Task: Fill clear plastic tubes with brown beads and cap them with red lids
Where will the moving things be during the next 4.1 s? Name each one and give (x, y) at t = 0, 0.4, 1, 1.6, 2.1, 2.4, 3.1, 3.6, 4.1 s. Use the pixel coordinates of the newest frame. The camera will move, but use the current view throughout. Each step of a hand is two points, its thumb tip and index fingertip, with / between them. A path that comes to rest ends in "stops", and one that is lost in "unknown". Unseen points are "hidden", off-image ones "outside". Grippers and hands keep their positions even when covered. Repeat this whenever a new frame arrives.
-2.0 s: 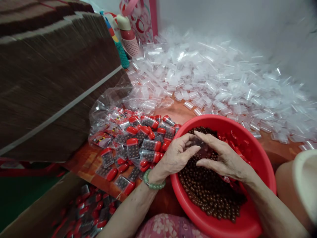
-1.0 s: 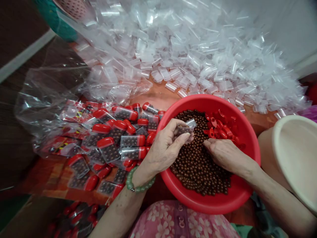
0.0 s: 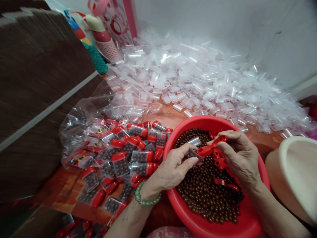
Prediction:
red flip lid: (210, 148) (205, 151) (201, 151) (199, 149) (199, 153) (199, 154) (195, 147) stops
left hand: (199, 159)/(202, 156) (197, 157)/(200, 154) (197, 156)/(200, 154) (199, 162)/(202, 154) (199, 164)/(199, 163) (198, 164)/(200, 160) (199, 157)/(200, 157) (199, 157)/(199, 156) (202, 155)/(204, 156)
right hand: (219, 143)/(222, 139) (210, 155)/(207, 146) (203, 157)/(196, 145) (202, 153)/(195, 143) (202, 157)/(194, 149) (202, 159)/(194, 150) (188, 162)/(194, 135) (188, 164)/(190, 137) (189, 165)/(193, 140)

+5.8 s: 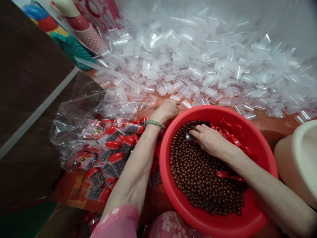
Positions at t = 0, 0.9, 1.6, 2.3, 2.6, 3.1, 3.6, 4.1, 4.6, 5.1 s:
clear plastic tube of brown beads: (191, 137) (197, 146) (194, 155) (191, 168) (196, 157) (194, 153) (192, 152) (196, 155) (197, 157) (194, 159)
right hand: (198, 138)/(190, 136) (209, 145)/(192, 143) (204, 156)/(204, 160) (189, 175)/(185, 173) (195, 167)/(189, 162) (197, 163)/(185, 151) (203, 157)/(197, 150) (199, 165)/(196, 159) (198, 163)/(193, 160) (197, 161)/(198, 161)

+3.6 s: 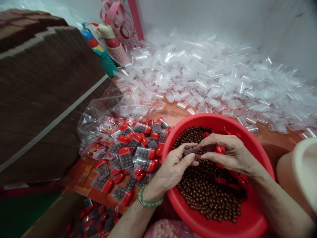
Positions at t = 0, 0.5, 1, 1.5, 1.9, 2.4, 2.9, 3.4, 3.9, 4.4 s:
clear plastic tube of brown beads: (192, 152) (195, 155) (195, 157) (193, 158) (191, 151) (192, 149) (193, 155) (183, 155) (186, 157) (188, 158)
red flip lid: hidden hidden hidden hidden hidden (219, 182) (218, 159) (202, 155) (198, 153) (197, 154)
left hand: (198, 154)/(203, 145) (198, 161)/(205, 151) (198, 162)/(207, 153) (198, 162)/(203, 163) (196, 155)/(200, 151) (194, 152)/(199, 148) (200, 159)/(203, 156) (199, 156)/(200, 155) (198, 156)/(199, 154) (196, 160)/(202, 155)
right hand: (200, 156)/(196, 149) (197, 162)/(194, 156) (196, 160)/(192, 157) (195, 159)/(196, 159) (198, 158)/(194, 151) (221, 183)/(220, 183) (215, 152)/(207, 146) (209, 155)/(204, 150) (202, 156)/(200, 150) (200, 161)/(193, 153)

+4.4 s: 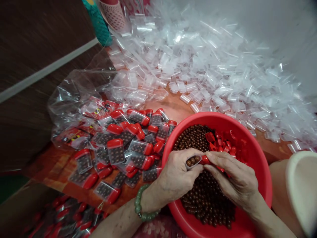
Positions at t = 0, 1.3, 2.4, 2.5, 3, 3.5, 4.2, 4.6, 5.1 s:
clear plastic tube of brown beads: (193, 162) (193, 163) (190, 159) (190, 156) (192, 165) (149, 142) (180, 157) (184, 156) (187, 156)
red flip lid: (206, 159) (196, 156) (191, 153) (191, 149) (193, 158) (150, 136) (183, 150) (185, 150) (187, 150)
left hand: (204, 165)/(210, 160) (213, 171)/(210, 177) (219, 166)/(223, 163) (215, 160)/(220, 154) (210, 173)/(206, 165) (155, 137)/(157, 133) (188, 157)/(181, 124) (193, 157)/(183, 123) (196, 156)/(185, 125)
right hand: (208, 167)/(204, 159) (203, 162)/(194, 156) (191, 169)/(189, 145) (193, 165)/(191, 141) (191, 177)/(189, 154) (194, 165)/(189, 150) (186, 173)/(191, 137) (186, 165)/(184, 144) (185, 166)/(186, 143)

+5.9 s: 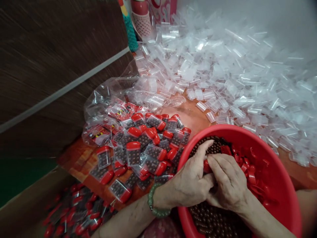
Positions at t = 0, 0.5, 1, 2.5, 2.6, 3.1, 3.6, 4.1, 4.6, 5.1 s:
clear plastic tube of brown beads: (207, 171) (216, 162) (213, 165) (128, 175) hidden hidden hidden hidden hidden hidden
red flip lid: (207, 165) (218, 153) (215, 158) (130, 168) hidden hidden hidden hidden hidden hidden
bunch of filled red-capped tubes: (141, 151) (141, 151) (141, 151) (141, 151) (140, 155) (135, 159) (135, 165) (120, 170) (91, 188) (96, 185)
left hand: (218, 174)/(212, 139) (224, 169)/(228, 167) (219, 166)/(219, 169) (131, 177)/(136, 163) (128, 169)/(120, 156) (150, 182)/(123, 155) (131, 189)/(113, 172) (98, 205)/(93, 193) (37, 209)/(32, 197) (72, 184)/(72, 172)
right hand: (202, 181)/(204, 160) (213, 171)/(219, 146) (210, 172)/(214, 148) (172, 178)/(169, 131) (162, 160)/(158, 120) unknown

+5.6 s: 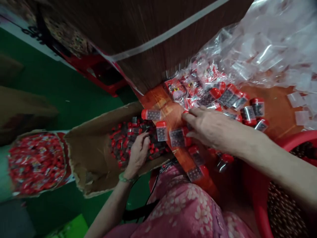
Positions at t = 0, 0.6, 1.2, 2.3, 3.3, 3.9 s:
bunch of filled red-capped tubes: (208, 129) (199, 130) (208, 128) (210, 123) (206, 123) (167, 121)
left hand: (146, 138)/(147, 134) (162, 168)/(164, 164) (168, 165)/(172, 161) (157, 148)/(157, 138) (228, 171)/(234, 159) (175, 159)/(177, 157)
right hand: (189, 131)/(185, 122) (202, 136)/(201, 129) (214, 132)/(211, 124) (214, 168)/(199, 145) (233, 125)/(240, 115) (181, 140)/(182, 113)

